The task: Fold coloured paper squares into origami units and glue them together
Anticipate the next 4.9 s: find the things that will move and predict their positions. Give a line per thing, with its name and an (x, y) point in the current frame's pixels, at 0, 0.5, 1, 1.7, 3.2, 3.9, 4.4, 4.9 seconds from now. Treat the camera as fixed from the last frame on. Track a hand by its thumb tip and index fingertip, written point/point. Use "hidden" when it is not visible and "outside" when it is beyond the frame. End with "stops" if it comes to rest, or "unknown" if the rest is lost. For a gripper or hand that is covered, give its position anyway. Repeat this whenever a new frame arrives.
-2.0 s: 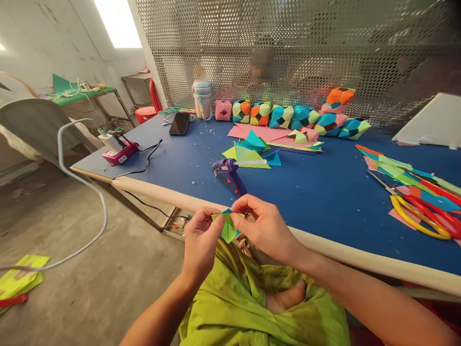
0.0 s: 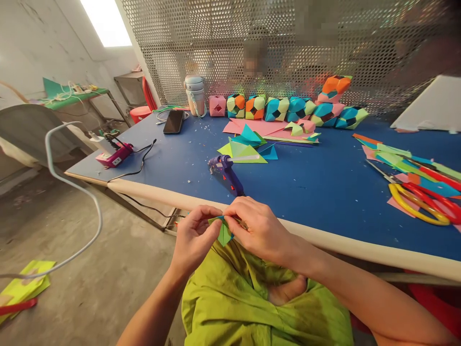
lime green and blue origami unit: (224, 233) (230, 230) (233, 226) (240, 223) (363, 233) (284, 251) (276, 205) (326, 167)
purple hot glue gun: (225, 171) (225, 171) (225, 171) (225, 171) (225, 171) (204, 140) (197, 144) (197, 144)
left hand: (220, 221)/(221, 216) (223, 225)/(224, 222) (226, 219)/(227, 221) (235, 226)/(233, 231) (360, 221)/(346, 221) (286, 241)/(277, 241) (274, 195)/(270, 197) (316, 166)/(316, 163)
right hand: (229, 214)/(228, 225) (236, 217)/(231, 220) (238, 224)/(234, 218) (248, 220)/(242, 226) (273, 172)/(267, 165) (199, 147)/(205, 153) (217, 145)/(220, 148) (313, 135)/(303, 132)

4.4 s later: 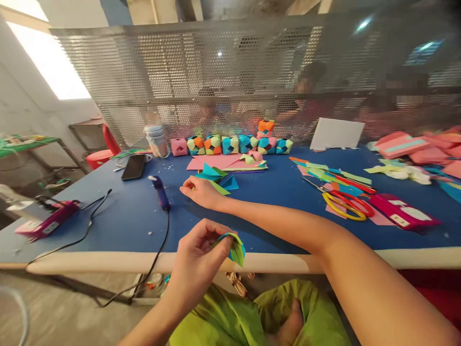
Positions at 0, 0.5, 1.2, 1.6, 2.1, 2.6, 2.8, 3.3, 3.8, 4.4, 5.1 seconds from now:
lime green and blue origami unit: (235, 248) (273, 195) (256, 193) (259, 194) (260, 198) (278, 186) (282, 180) (282, 183) (277, 188) (269, 195) (273, 193)
pale green and blue origami unit: (261, 163) (259, 160) (266, 183) (270, 191) (270, 198) (279, 196) (270, 199) (273, 200) (274, 195) (269, 198) (274, 196)
left hand: (231, 237)/(229, 240) (267, 195)/(265, 193) (255, 191)/(252, 190) (264, 189)/(257, 190) (263, 192)/(259, 193) (273, 186)/(267, 185) (266, 193)/(262, 191) (268, 196)/(267, 197) (273, 191)/(266, 191) (268, 195)/(264, 189) (272, 194)/(267, 193)
right hand: (180, 188)/(184, 190) (263, 165)/(255, 163) (276, 186)/(269, 188) (280, 193)/(273, 196) (282, 198)/(267, 197) (285, 182)/(282, 186) (289, 175)/(287, 180) (285, 178)/(286, 182) (274, 190)/(276, 190) (276, 194)/(265, 191) (275, 191)/(272, 192)

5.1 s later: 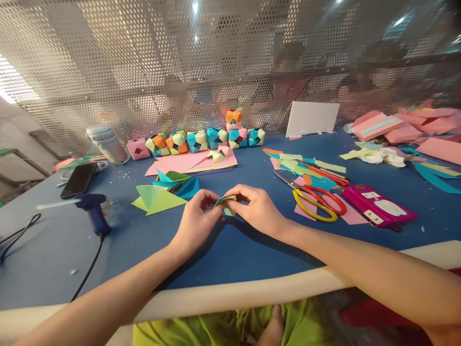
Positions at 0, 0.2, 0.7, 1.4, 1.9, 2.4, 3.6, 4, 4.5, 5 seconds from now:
left hand: (223, 206)/(219, 204) (222, 207)/(219, 204) (226, 202)/(222, 202) (223, 202)/(216, 207) (225, 201)/(218, 206) (221, 201)/(221, 194) (220, 200)/(218, 195) (221, 199)/(222, 198) (221, 202)/(221, 199) (222, 204)/(220, 204)

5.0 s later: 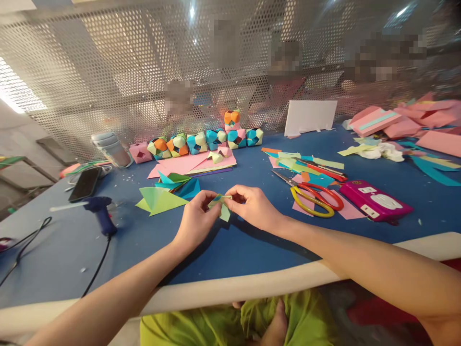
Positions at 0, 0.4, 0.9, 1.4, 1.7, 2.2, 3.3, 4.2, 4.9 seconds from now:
lime green and blue origami unit: (221, 204) (219, 201) (213, 201) (213, 197) (212, 198) (211, 196) (207, 193) (215, 194) (218, 183)
pale green and blue origami unit: (224, 210) (224, 200) (239, 180) (237, 192) (232, 192) (229, 192) (229, 190) (228, 194) (228, 183)
left hand: (221, 203)/(220, 203) (218, 192)/(220, 192) (217, 197)/(215, 198) (214, 197)/(215, 191) (210, 189)/(214, 193) (217, 201)/(209, 186) (207, 196)/(205, 183) (214, 196)/(213, 187) (208, 188)/(207, 183)
right hand: (225, 200)/(225, 204) (228, 192)/(222, 194) (238, 173)/(241, 179) (233, 189)/(240, 186) (228, 193)/(239, 188) (230, 205)/(225, 187) (233, 201)/(227, 191) (229, 203)/(220, 189) (229, 191)/(228, 183)

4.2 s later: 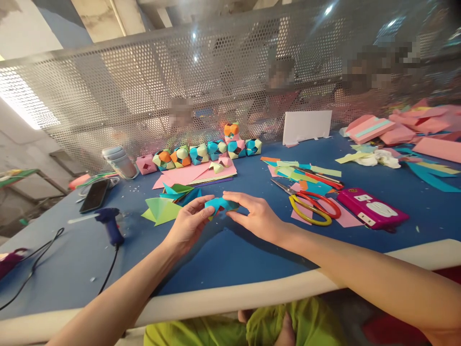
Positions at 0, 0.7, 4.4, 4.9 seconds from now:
lime green and blue origami unit: (215, 205) (220, 193) hidden (204, 174)
pale green and blue origami unit: (228, 205) (229, 193) hidden (206, 173)
right hand: (230, 213)/(220, 199) (230, 201)/(229, 193) unknown

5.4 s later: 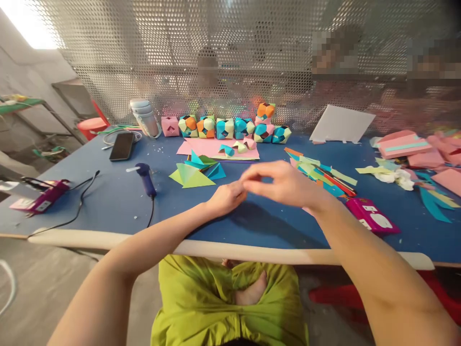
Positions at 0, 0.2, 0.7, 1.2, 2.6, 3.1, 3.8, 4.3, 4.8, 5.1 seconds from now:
blue folded paper square: (216, 172) (216, 172) (239, 169) (257, 185) (220, 170) (222, 174) (220, 178) (228, 187) (243, 190) (251, 192)
right hand: (246, 188)/(241, 191) (230, 165)/(220, 159) (243, 165)/(246, 170) (260, 179)/(268, 187) (262, 206)/(266, 188) (246, 192)/(246, 178) (249, 170)/(252, 161) (265, 170)/(267, 166) (248, 187)/(244, 186) (252, 188)/(251, 189)

